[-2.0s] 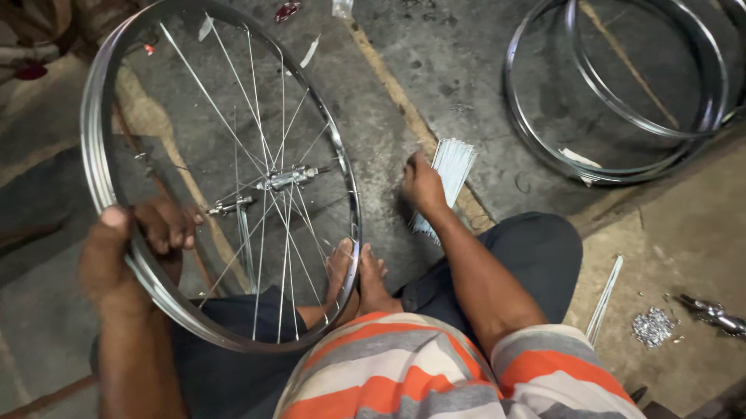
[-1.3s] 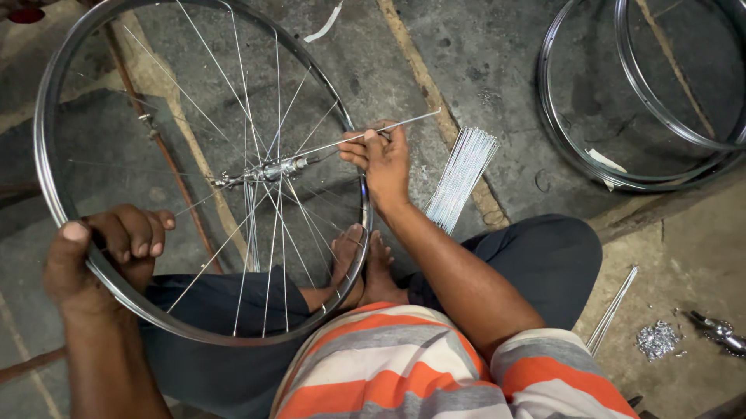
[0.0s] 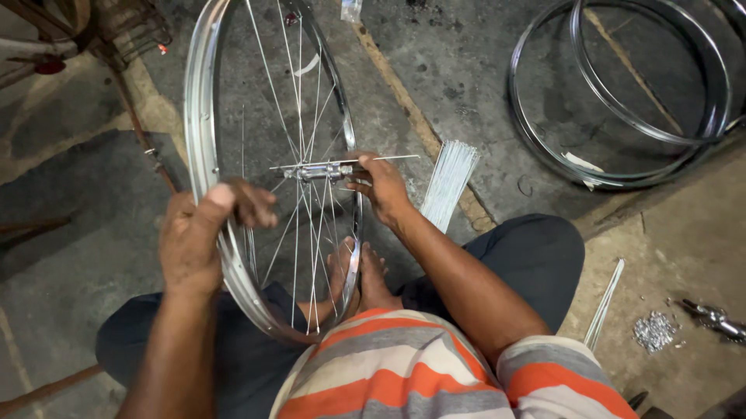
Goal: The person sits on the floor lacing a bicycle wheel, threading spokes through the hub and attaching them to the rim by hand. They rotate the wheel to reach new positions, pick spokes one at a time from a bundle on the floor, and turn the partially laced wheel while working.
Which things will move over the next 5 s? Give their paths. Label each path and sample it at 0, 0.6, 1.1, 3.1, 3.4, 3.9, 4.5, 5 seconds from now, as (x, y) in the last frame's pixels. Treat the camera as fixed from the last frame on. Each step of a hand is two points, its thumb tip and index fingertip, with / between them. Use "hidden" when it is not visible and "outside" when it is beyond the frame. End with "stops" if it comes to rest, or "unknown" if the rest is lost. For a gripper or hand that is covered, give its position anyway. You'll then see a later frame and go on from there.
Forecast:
partially laced bicycle wheel: (282, 165) (295, 163) (291, 164) hidden (328, 145) (334, 154) (327, 158) (322, 160)
thin metal spoke: (345, 162) (350, 163) (250, 161) hidden hidden hidden hidden hidden
left hand: (207, 188)/(250, 213) (298, 168)/(297, 165) (202, 149)/(211, 144) unknown
right hand: (365, 158)/(352, 155) (357, 170)/(346, 157) (354, 175)/(346, 160) (631, 322)/(629, 322) (651, 304)/(655, 307) (432, 157)/(435, 142) (333, 130)/(338, 123) (324, 147)/(323, 135)

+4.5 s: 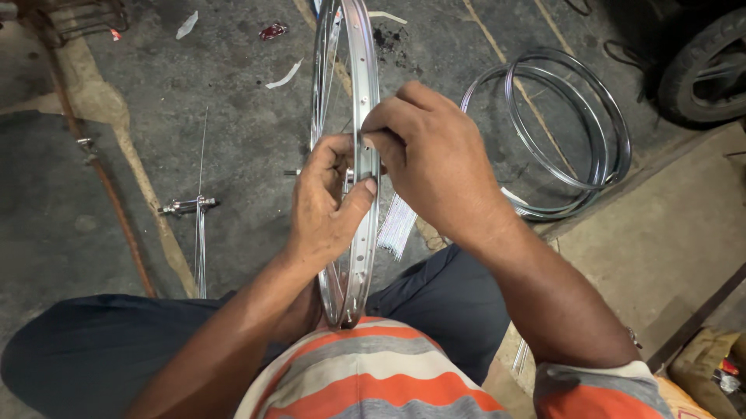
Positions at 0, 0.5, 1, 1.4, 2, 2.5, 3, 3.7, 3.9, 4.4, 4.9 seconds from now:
partially laced bicycle wheel: (347, 163) (342, 165) (335, 175) (325, 181) (326, 180) (324, 181) (323, 177) (329, 153) (325, 149) (308, 150) (229, 175)
left hand: (369, 183)/(363, 147) (365, 187)/(358, 149) (338, 149)/(341, 138) (321, 145)/(336, 121) (318, 141)/(336, 122) (310, 142)/(325, 124) (313, 145)/(325, 125) (297, 135)/(312, 127) (318, 211)/(297, 161) (277, 209)/(269, 154) (153, 229)/(151, 214)
right hand: (371, 137)/(377, 131) (363, 150)/(367, 139) (342, 149)/(348, 129) (327, 153)/(326, 127) (333, 159)/(332, 128) (329, 150)/(333, 131) (330, 148)/(336, 131) (410, 204)/(417, 202) (410, 210)/(415, 213) (419, 210)/(422, 214) (416, 208)/(422, 211)

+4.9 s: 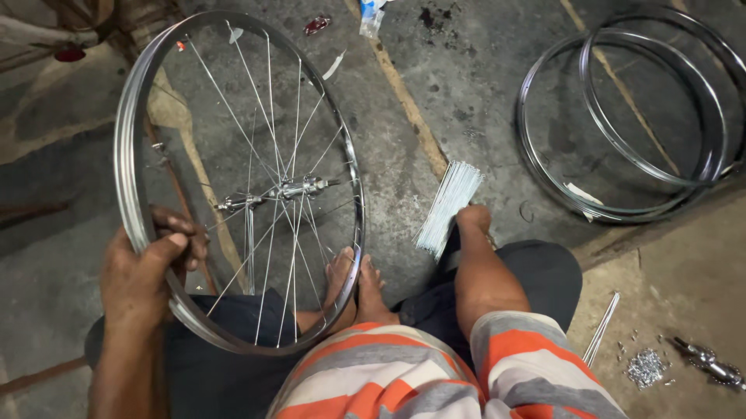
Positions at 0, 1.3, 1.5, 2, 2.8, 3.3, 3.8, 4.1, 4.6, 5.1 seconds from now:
partially laced bicycle wheel: (249, 186) (224, 192) (226, 190) (235, 185) (301, 173) (293, 176) (296, 182) (298, 169) (374, 190) (351, 169)
thin metal spoke: hidden (361, 167) (365, 164) (348, 168) (342, 178) (256, 168) hidden hidden hidden hidden
left hand: (179, 240)/(179, 226) (136, 260)/(137, 247) (142, 257)/(142, 237) (163, 249)/(161, 229) (296, 182)/(302, 185) (211, 171)/(220, 161) (225, 269)/(267, 239) (252, 282)/(284, 276) (347, 178)/(357, 163) (322, 180)/(316, 139)
right hand: (463, 205)/(470, 208) (363, 165)/(366, 161) (369, 164)/(372, 158) (370, 160)/(356, 166) (366, 180)/(353, 168) (354, 193)/(348, 173) (340, 203)/(334, 186) (342, 210)/(334, 181) (623, 351)/(629, 343) (620, 332)/(623, 329)

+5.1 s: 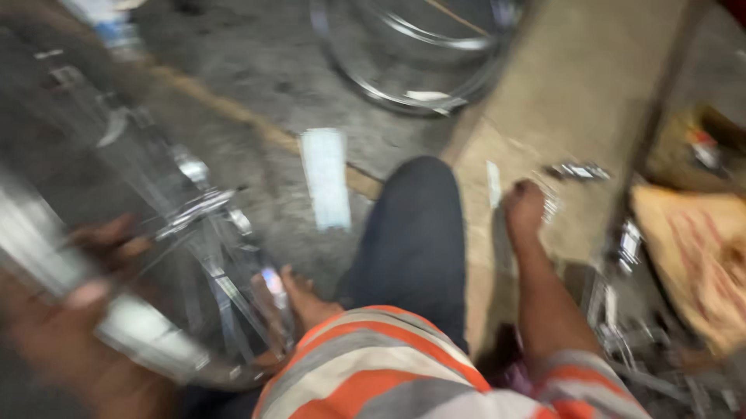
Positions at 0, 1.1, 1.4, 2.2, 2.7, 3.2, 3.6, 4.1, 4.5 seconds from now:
partially laced bicycle wheel: (146, 233) (158, 234) (161, 232) (183, 236) (182, 241) (179, 240) (168, 243) (133, 234) (108, 255)
left hand: (112, 269)/(72, 232) (203, 243)/(168, 212) (201, 244)/(166, 209) (178, 211)/(161, 197) (171, 210)/(153, 194) (160, 212)/(151, 196) (149, 219)/(144, 212) (130, 236)/(115, 228) (132, 290)/(97, 252)
right hand: (512, 188)/(513, 185) (138, 225)/(126, 218) (149, 243)/(138, 240) (114, 248)/(68, 237) (107, 256)/(45, 244) (83, 270)/(36, 254) (255, 115)/(254, 106) (328, 166)/(344, 158) (344, 166)/(348, 166)

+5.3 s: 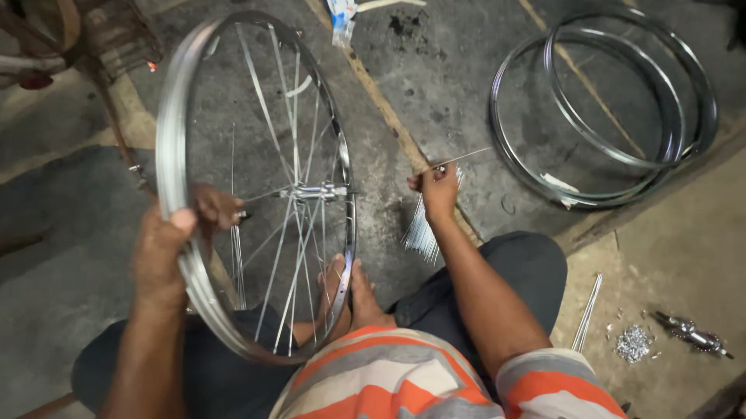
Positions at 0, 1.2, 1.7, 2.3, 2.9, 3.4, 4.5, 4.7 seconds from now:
partially laced bicycle wheel: (261, 190) (234, 191) (264, 188) (274, 188) (252, 194) (255, 191) (274, 187) (304, 183)
thin metal spoke: (450, 161) (342, 184) (327, 184) (349, 187) (310, 194) (244, 185) hidden hidden
left hand: (188, 223)/(213, 216) (125, 239)/(165, 234) (174, 223)/(212, 206) (254, 188)/(287, 192) (269, 200)/(270, 202) (197, 181)/(200, 182) (234, 272)/(265, 243) (233, 226)/(247, 202)
right hand: (426, 169)/(430, 167) (359, 175)/(341, 181) (345, 183)/(327, 174) (368, 181)/(363, 183) (329, 191)/(315, 185) (330, 204)/(324, 188) (308, 209)/(302, 192) (386, 225)/(386, 203)

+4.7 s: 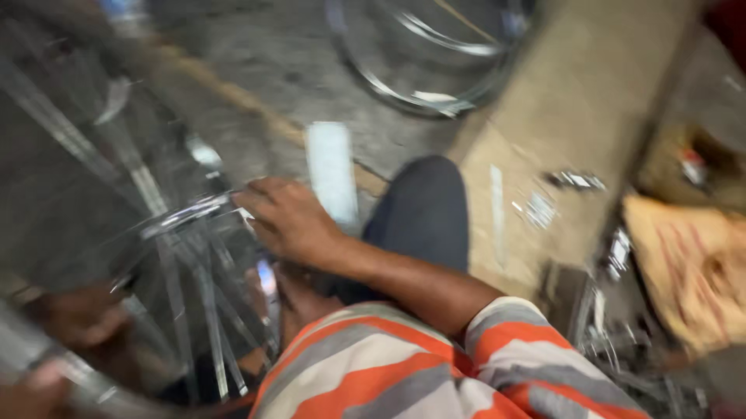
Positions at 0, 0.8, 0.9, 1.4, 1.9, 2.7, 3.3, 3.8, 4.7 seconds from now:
partially laced bicycle wheel: (140, 227) (156, 209) (158, 206) (176, 213) (170, 219) (182, 225) (183, 230) (189, 228) (180, 229)
right hand: (273, 220)/(260, 198) (514, 201)/(515, 198) (508, 186)/(510, 182) (192, 194)/(184, 176) (140, 222)/(139, 210) (117, 227)/(94, 215) (115, 229)/(95, 218) (124, 220)/(97, 209) (97, 233)/(48, 218)

